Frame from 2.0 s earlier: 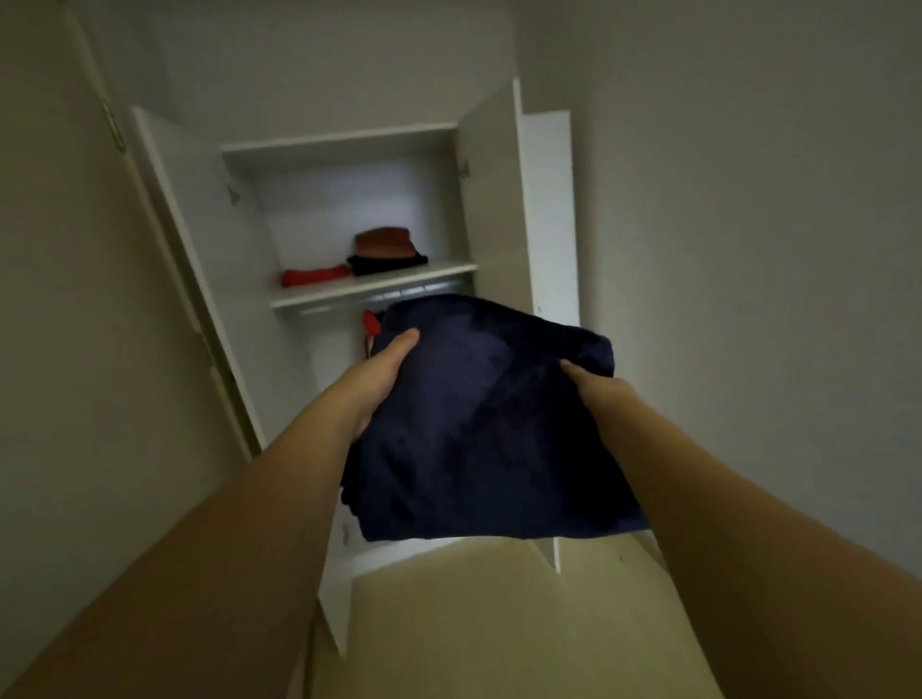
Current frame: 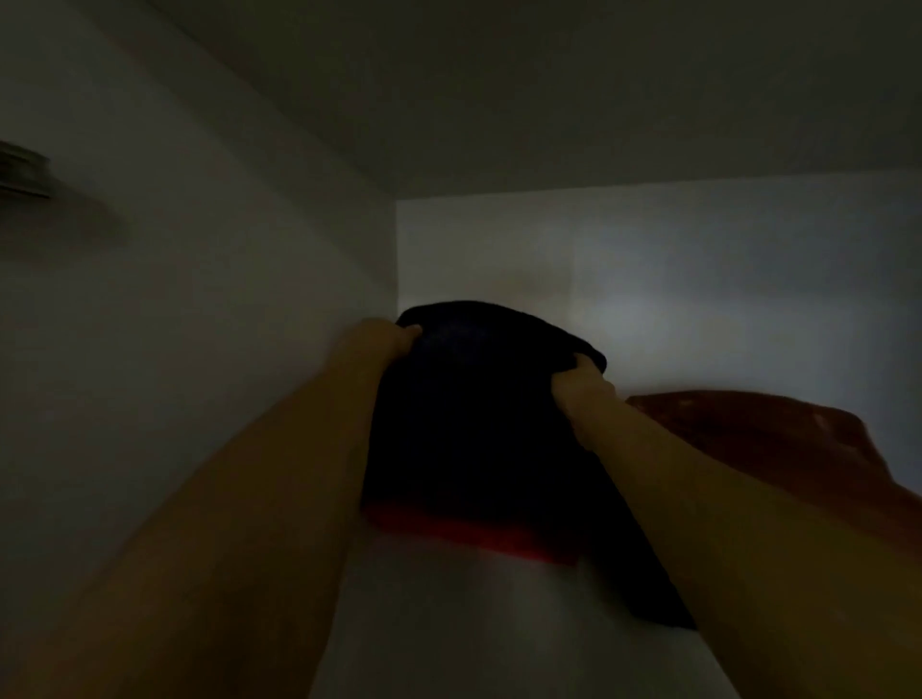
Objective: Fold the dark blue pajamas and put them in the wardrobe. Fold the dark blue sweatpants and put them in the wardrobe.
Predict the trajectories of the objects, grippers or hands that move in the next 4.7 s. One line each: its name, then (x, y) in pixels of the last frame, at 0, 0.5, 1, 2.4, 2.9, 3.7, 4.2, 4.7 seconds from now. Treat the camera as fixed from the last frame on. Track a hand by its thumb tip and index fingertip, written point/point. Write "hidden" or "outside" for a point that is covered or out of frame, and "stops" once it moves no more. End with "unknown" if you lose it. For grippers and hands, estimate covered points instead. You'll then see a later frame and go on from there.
dark blue folded pajamas: hidden (474, 496) (482, 476) hidden hidden hidden hidden hidden

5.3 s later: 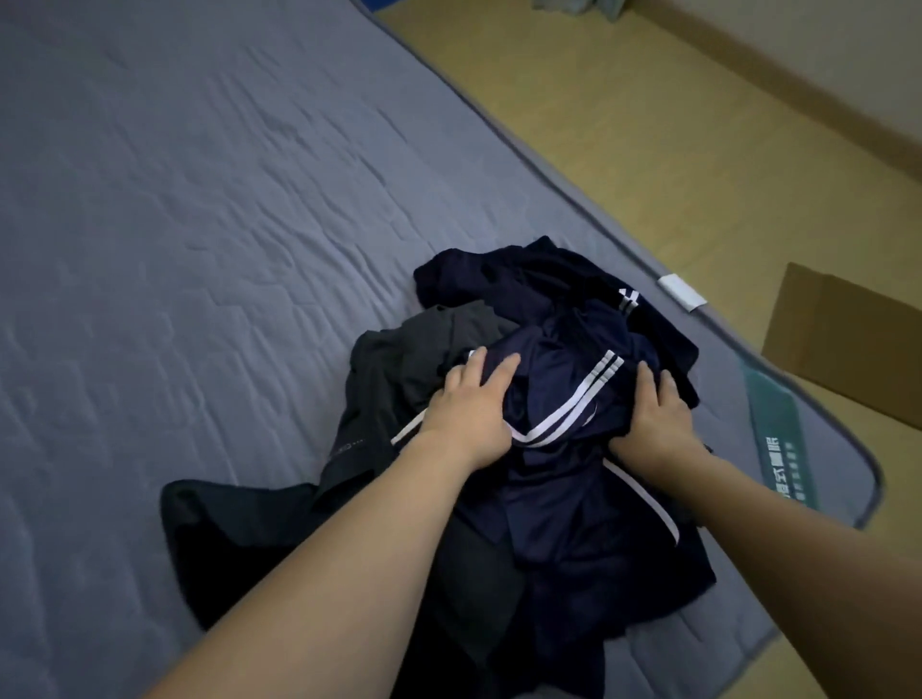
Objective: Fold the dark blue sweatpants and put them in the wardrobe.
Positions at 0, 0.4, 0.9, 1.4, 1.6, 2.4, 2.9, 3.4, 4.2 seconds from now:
dark blue sweatpants with white stripes: (573, 454) (566, 467) (527, 504) (411, 489) (256, 595) hidden hidden hidden hidden
left hand: (501, 422)/(511, 357) (469, 471)/(450, 474) (428, 551)/(389, 465) (81, 698)/(93, 698) outside unknown
right hand: (612, 438)/(645, 364) (590, 431)/(594, 410) (468, 475)/(462, 464) (306, 582)/(299, 574) outside unknown

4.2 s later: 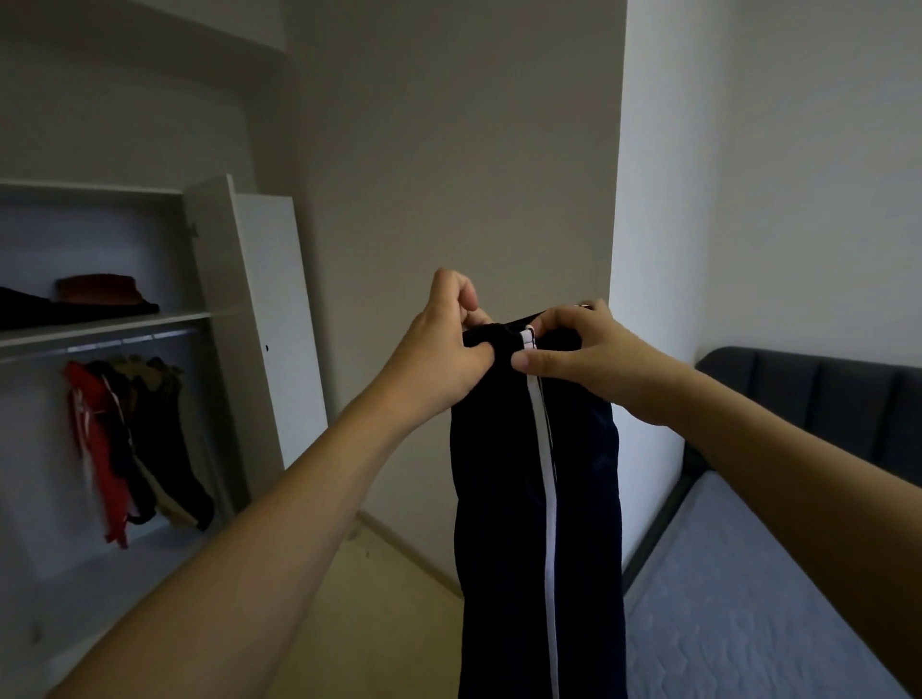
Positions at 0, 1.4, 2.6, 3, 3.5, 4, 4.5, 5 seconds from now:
dark blue sweatpants with white stripes: (537, 526) (523, 576) outside outside outside outside outside outside
left hand: (503, 336)/(475, 305) (501, 482)/(506, 470) outside outside outside outside outside outside
right hand: (510, 354)/(521, 342) (563, 373)/(554, 382) outside outside outside outside outside outside

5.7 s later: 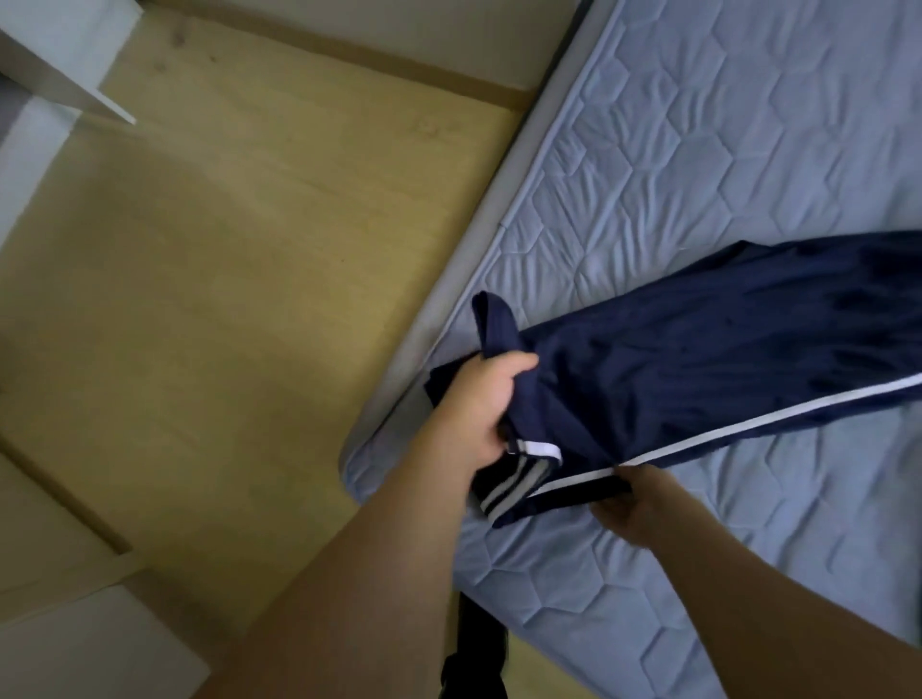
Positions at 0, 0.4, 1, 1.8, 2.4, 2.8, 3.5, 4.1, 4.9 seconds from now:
dark blue sweatpants with white stripes: (663, 368) (809, 348) outside (904, 316) (799, 337) (824, 347) (742, 403) (777, 396) (762, 489)
left hand: (538, 361)/(547, 368) (686, 304)/(699, 322) outside outside (783, 284)/(743, 250) (763, 296)/(733, 311) (602, 450)/(592, 407) (578, 481)/(665, 443) (730, 416)/(715, 404)
right hand: (608, 465)/(605, 462) (892, 402)/(915, 420) outside outside outside (772, 391)/(760, 388) (720, 545)/(706, 547) (753, 508)/(774, 507) (882, 450)/(868, 444)

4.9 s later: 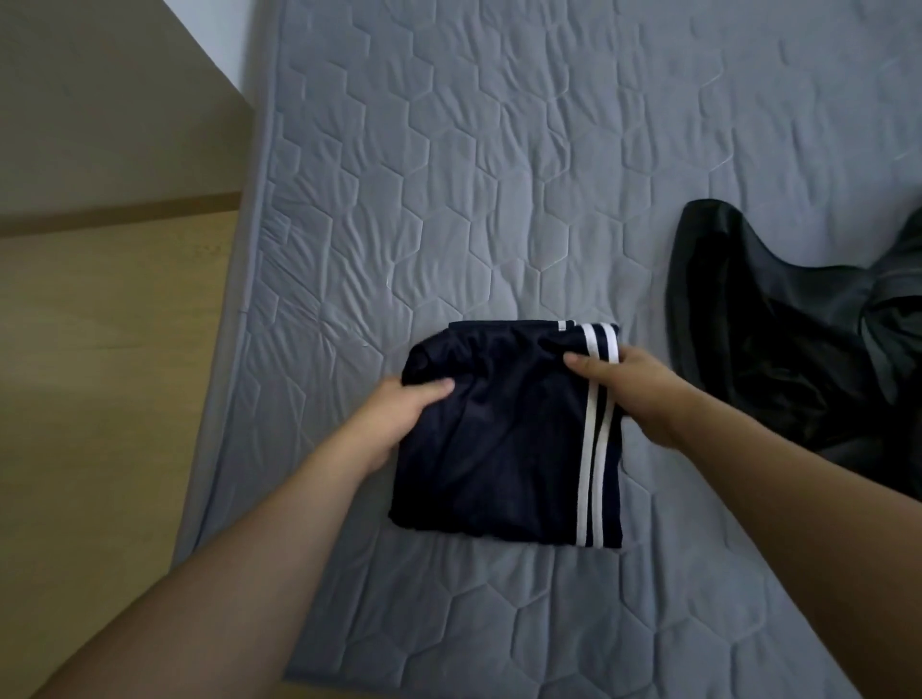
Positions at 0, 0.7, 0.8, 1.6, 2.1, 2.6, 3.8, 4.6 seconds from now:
dark blue sweatpants with white stripes: (509, 435) (511, 427) (509, 419) (517, 428) (519, 429) (524, 415) hidden hidden
left hand: (455, 387)/(453, 381) (468, 347)/(460, 366) (431, 335)/(439, 367) (439, 396)/(422, 423) (470, 363)/(441, 372) (405, 351)/(404, 384) unknown
right hand: (561, 357)/(562, 355) (548, 344)/(557, 369) (566, 323)/(573, 357) (573, 452)/(597, 430) (562, 373)/(580, 373) (597, 321)/(603, 350) unknown

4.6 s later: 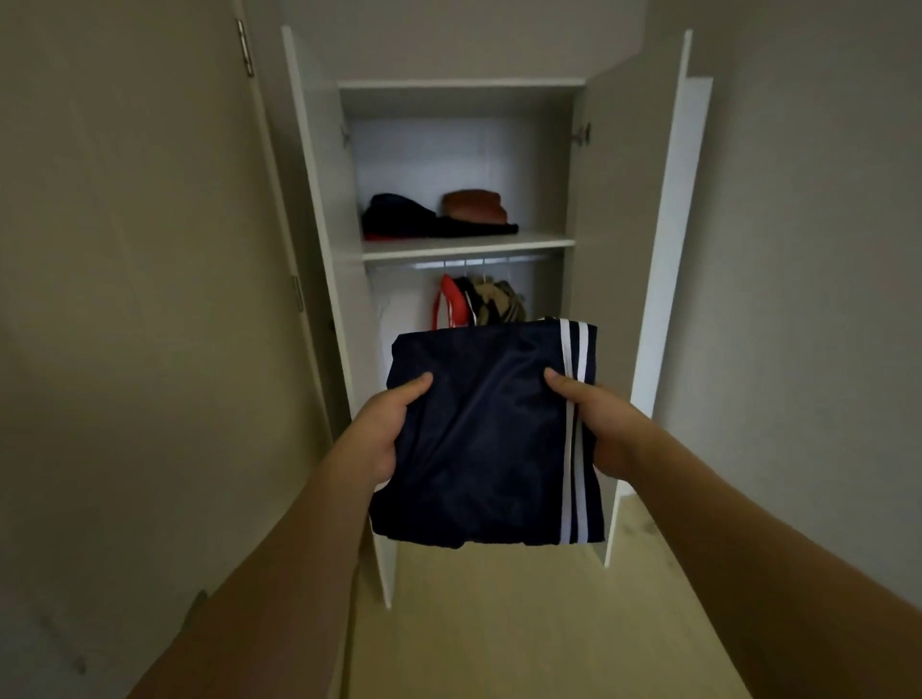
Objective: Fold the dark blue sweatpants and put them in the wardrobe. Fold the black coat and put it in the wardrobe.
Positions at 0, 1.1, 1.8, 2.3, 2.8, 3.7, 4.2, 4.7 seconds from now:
dark blue sweatpants with white stripes: (490, 435) (468, 237) (418, 185) (403, 210) (402, 211) hidden hidden hidden
left hand: (440, 374)/(449, 390) (450, 217)/(449, 222) (401, 156)/(393, 157) unknown
right hand: (541, 372)/(533, 381) (484, 206)/(481, 214) (435, 154)/(435, 161) (418, 193)/(417, 195) (425, 194)/(426, 199) (565, 217)/(575, 208) (652, 281)/(668, 272) (804, 412)/(849, 407)

